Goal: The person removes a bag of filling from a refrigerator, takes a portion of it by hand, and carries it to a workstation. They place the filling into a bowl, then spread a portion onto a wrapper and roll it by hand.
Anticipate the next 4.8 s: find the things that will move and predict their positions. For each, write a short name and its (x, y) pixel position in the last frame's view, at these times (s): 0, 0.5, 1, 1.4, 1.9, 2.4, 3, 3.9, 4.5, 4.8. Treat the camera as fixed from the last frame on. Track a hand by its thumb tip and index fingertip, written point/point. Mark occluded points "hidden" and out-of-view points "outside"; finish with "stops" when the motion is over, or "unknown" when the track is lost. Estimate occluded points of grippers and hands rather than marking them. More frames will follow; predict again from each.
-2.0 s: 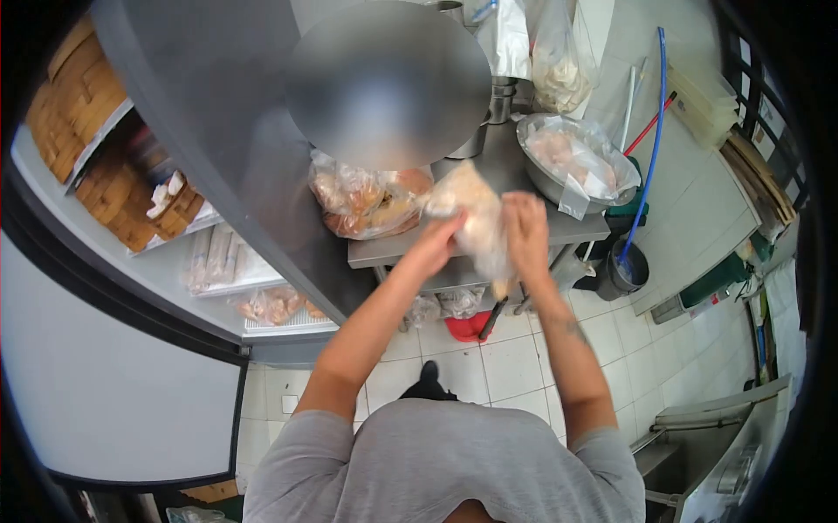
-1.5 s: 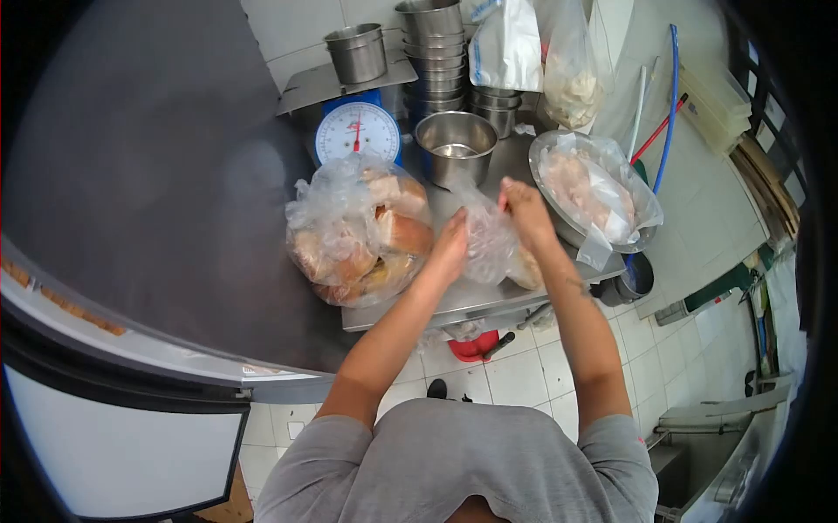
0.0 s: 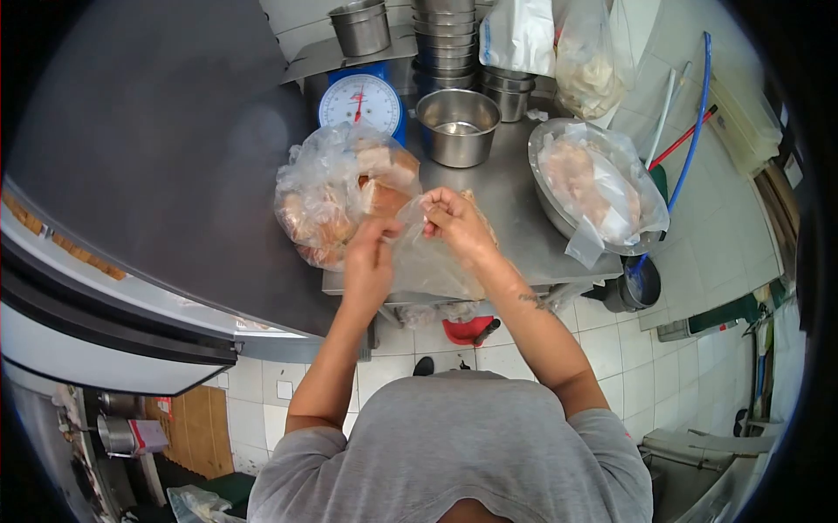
clear plastic bag of filling: (452, 248) (470, 239) (459, 245) (463, 247) (455, 237) (456, 240) (476, 243) (469, 238) (467, 240) (456, 241)
handful of minced filling: hidden hidden hidden hidden hidden hidden (445, 236) (539, 240) (529, 242) (518, 245)
left hand: (380, 239)/(390, 218) (439, 238)/(445, 225) (456, 243)/(442, 216) (467, 241)/(457, 225) (457, 255)/(455, 239) (466, 265)/(467, 248) (432, 249)/(440, 228) (476, 267)/(481, 252) (470, 276)/(479, 264) (427, 272)/(431, 270)
right hand: (422, 205)/(422, 205) (410, 244)/(407, 224) (472, 236)/(484, 207) (478, 228)/(485, 202) (473, 275)/(466, 234) (492, 255)/(472, 219) (480, 211)/(444, 206) (560, 217)/(531, 220) (550, 219)/(521, 223) (541, 220)/(506, 223)

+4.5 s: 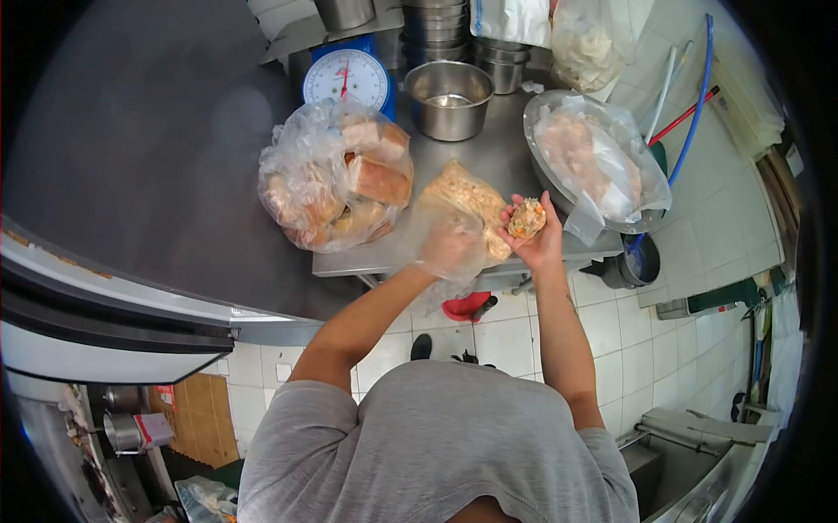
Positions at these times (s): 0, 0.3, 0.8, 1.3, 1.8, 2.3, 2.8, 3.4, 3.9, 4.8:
clear plastic bag of filling: (461, 216) (449, 218) (452, 253) (452, 253) (452, 253) (452, 253) (452, 253) (454, 213) (453, 214) (448, 221)
handful of minced filling: (526, 218) (514, 222) (467, 215) (495, 209) (484, 208) (486, 211) (503, 210) (512, 213) (508, 215) (492, 215)
left hand: (465, 254)/(474, 241) (419, 251)/(423, 249) (449, 178)/(458, 167) (473, 205)/(475, 185) (460, 205)/(466, 181) (457, 212)/(467, 197) (474, 214)/(496, 187) (444, 223)/(444, 203) (439, 217)/(437, 205) (417, 219)/(421, 201)
right hand: (547, 194)/(517, 198) (538, 196)/(501, 198) (503, 192)/(459, 188) (522, 191)/(490, 179) (502, 192)/(481, 182) (504, 192)/(482, 182) (524, 193)/(498, 181) (537, 200)/(509, 189) (534, 201)/(506, 191) (528, 198)/(490, 191)

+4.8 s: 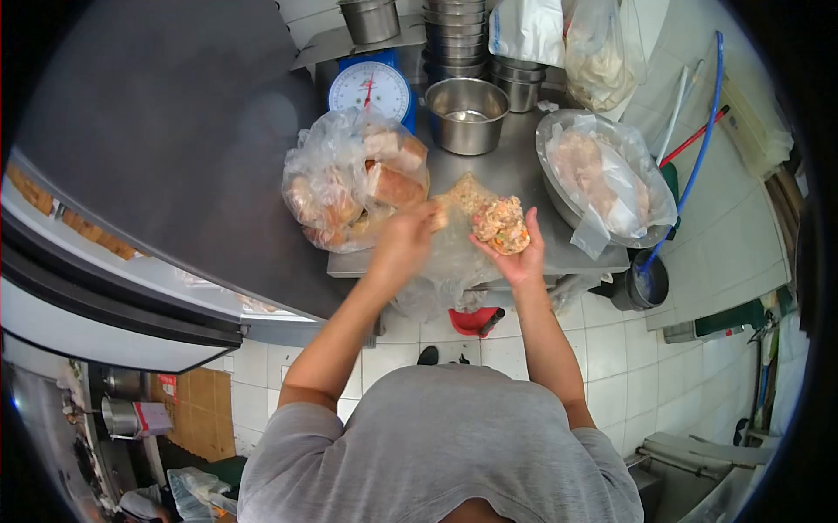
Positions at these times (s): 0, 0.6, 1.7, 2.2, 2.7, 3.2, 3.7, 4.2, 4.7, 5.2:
clear plastic bag of filling: (458, 225) (458, 232) (471, 232) (465, 231) (465, 231) (473, 239) (491, 214) (481, 210) (482, 231) (468, 233)
handful of minced filling: (501, 225) (531, 233) (530, 251) (521, 255) (524, 278) (542, 294) (517, 261) (520, 250) (514, 288) (510, 275)
left hand: (429, 222)/(434, 206) (408, 286)/(418, 284) (490, 268)/(496, 264) (420, 286)/(431, 281) (495, 287)/(507, 266) (431, 285)/(441, 278) (502, 180)/(514, 179) (492, 183)/(496, 174) (475, 258)/(487, 251) (491, 225)/(482, 228)
right hand: (536, 210)/(500, 202) (553, 225)/(537, 210) (550, 246)/(537, 231) (554, 248)/(530, 233) (542, 269)/(531, 256) (558, 290)/(545, 273) (530, 262)/(514, 241) (537, 251)/(519, 231) (525, 288)/(509, 261) (526, 269)/(509, 251)

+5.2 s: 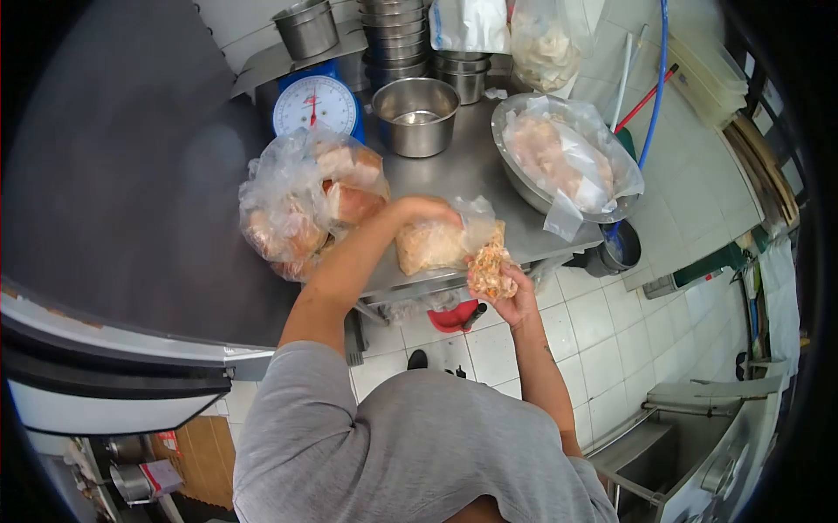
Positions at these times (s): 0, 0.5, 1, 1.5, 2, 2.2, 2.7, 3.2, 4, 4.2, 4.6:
clear plastic bag of filling: (443, 242) (373, 370) (239, 446) (215, 351) (189, 372) (189, 372) (189, 372) (189, 372) (282, 327) (290, 322) (290, 322)
handful of minced filling: (490, 273) (469, 325) (380, 343) (357, 371) (334, 377) (341, 383) (335, 387) (329, 386) (336, 387) (334, 389) (287, 399)
bag of red meat: hidden hidden (257, 347) (275, 334) (290, 322) (290, 318) (290, 327) (240, 330) (240, 325) stops
left hand: (461, 226)/(451, 230) (417, 329)/(427, 291) (283, 416)/(285, 392) (287, 295)/(278, 284) (301, 329)/(300, 328) (294, 310)/(289, 312) (284, 323)/(284, 313) (230, 318)/(233, 310) (297, 334)/(279, 321) (286, 379)/(281, 373) (165, 452)/(176, 453)
right hand: (506, 266)/(483, 250) (481, 318)/(453, 302) (383, 335)/(367, 321) (362, 364)/(354, 350) (337, 369)/(329, 358) (344, 377)/(334, 365) (339, 380)/(327, 371) (332, 381)/(321, 373) (338, 381)/(326, 371) (336, 381)/(323, 370) (291, 395)/(279, 379)

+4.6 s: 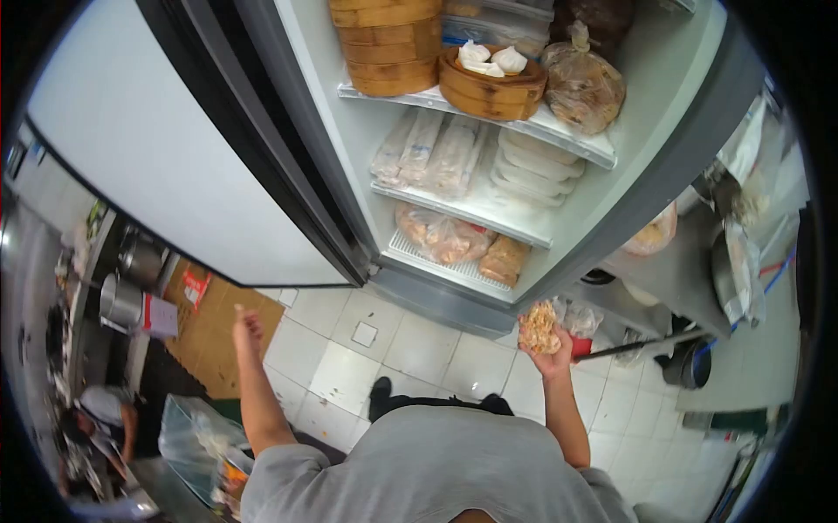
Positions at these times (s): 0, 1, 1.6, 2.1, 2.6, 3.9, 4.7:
handful of minced filling: (540, 328) (413, 342) (511, 500) outside outside hidden hidden
refrigerator door: (177, 163) (210, 129) (204, 237) (408, 364) (603, 268) hidden hidden
left hand: (239, 304)/(252, 314) (131, 231)/(140, 224) (253, 448)/(252, 446) (430, 469)/(417, 460) (544, 362)/(524, 360) outside outside
right hand: (558, 325)/(538, 305) (427, 342)/(420, 312) (527, 511)/(528, 478) outside outside unknown

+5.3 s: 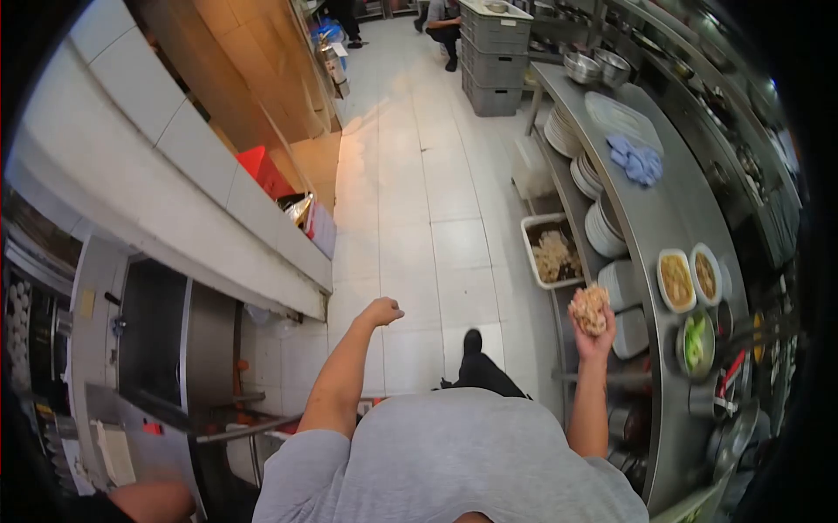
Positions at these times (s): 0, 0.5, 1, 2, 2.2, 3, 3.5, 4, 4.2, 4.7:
handful of minced filling: (589, 310) (493, 95) (472, 62) (428, 11) (430, 13) outside outside outside outside outside
left hand: (402, 314)/(395, 315) (356, 276)/(351, 285) (372, 125)/(366, 132) (367, 52)/(365, 56) (371, 35)/(371, 39) (361, 27)/(358, 29) (354, 19)/(355, 20) (372, 13)/(370, 15) (380, 1)/(378, 2) outside
right hand: (606, 307)/(595, 289) (501, 87)/(489, 87) (476, 55)/(472, 58) (430, 7)/(430, 11) (431, 9)/(431, 13) outside outside outside outside outside

